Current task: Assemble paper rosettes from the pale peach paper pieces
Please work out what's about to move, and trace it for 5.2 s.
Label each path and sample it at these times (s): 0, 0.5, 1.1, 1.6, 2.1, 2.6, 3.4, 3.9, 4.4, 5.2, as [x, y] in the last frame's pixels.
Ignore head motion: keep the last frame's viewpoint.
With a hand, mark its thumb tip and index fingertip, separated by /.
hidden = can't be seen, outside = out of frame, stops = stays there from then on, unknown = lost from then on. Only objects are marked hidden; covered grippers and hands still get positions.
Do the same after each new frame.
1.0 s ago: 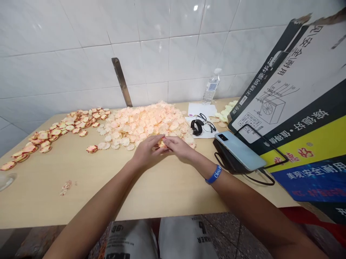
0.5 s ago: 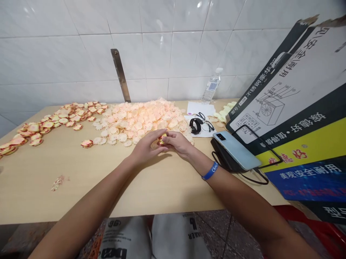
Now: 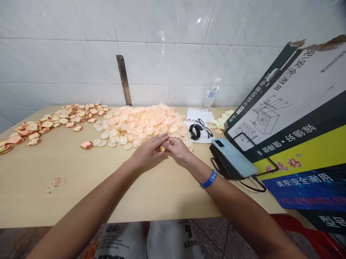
small peach paper rosette with red edges: [162, 147] [160, 142] [161, 142] [163, 144] [161, 140] [162, 142] [161, 139] [160, 145] [161, 140] [156, 140]
left hand: [164, 151]/[170, 135] [166, 151]/[163, 135] [163, 147]/[166, 134] [163, 149]/[169, 137] [165, 147]/[167, 132] [168, 150]/[168, 137] [164, 146]/[163, 133] [166, 150]/[169, 138] [160, 145]/[164, 136] [159, 143]/[157, 137]
right hand: [160, 143]/[159, 145] [161, 144]/[156, 139] [161, 144]/[157, 142] [161, 144]/[160, 143] [163, 142]/[159, 139] [160, 144]/[158, 141] [164, 142]/[159, 143] [158, 145]/[159, 149] [161, 140]/[159, 146] [160, 138]/[159, 146]

